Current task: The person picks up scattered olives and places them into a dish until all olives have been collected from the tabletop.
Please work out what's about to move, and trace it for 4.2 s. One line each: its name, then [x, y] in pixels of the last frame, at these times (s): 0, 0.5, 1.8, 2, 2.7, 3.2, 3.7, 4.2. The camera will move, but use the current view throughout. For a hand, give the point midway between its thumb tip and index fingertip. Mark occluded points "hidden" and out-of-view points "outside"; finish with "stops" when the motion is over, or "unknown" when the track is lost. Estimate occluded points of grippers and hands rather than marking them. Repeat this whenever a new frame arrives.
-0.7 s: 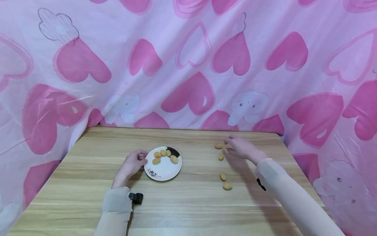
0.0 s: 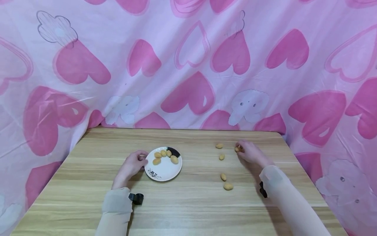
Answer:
yellow-brown olive: [237, 149] [238, 150] [204, 144] [194, 145] [167, 156] [162, 158] stops
right hand: [238, 151] [238, 151] [203, 146] [193, 148] [166, 158] [161, 160] stops

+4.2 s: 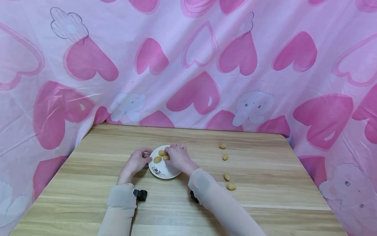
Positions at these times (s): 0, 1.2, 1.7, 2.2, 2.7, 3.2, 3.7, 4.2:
right hand: [165, 160] [202, 140] [220, 136] [229, 142] [227, 147] [224, 149] [226, 149] [221, 143]

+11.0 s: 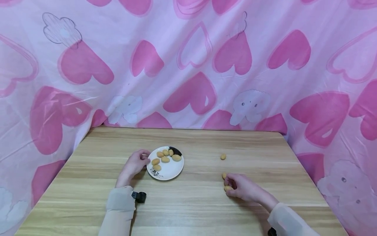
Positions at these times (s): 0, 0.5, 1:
yellow-brown olive: [228, 189] [218, 182] [198, 176]
right hand: [228, 191] [218, 186] [198, 180]

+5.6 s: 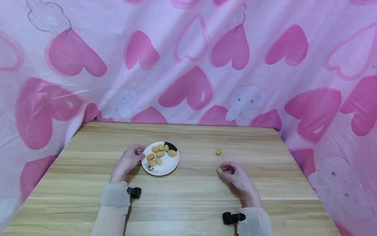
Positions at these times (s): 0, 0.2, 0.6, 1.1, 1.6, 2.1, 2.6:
yellow-brown olive: [220, 171] [219, 171] [220, 171] [206, 164] [191, 159] [176, 159] [168, 161]
right hand: [221, 172] [220, 173] [220, 173] [207, 166] [192, 162] [175, 162] [168, 163]

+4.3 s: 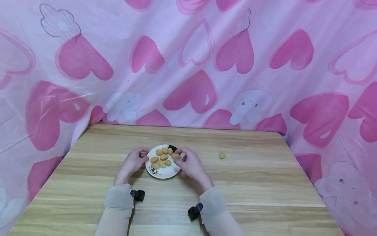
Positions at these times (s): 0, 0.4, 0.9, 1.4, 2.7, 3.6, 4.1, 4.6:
yellow-brown olive: [222, 156] [222, 156] [222, 156] [222, 156] [220, 156] [191, 157] [176, 162] [168, 166]

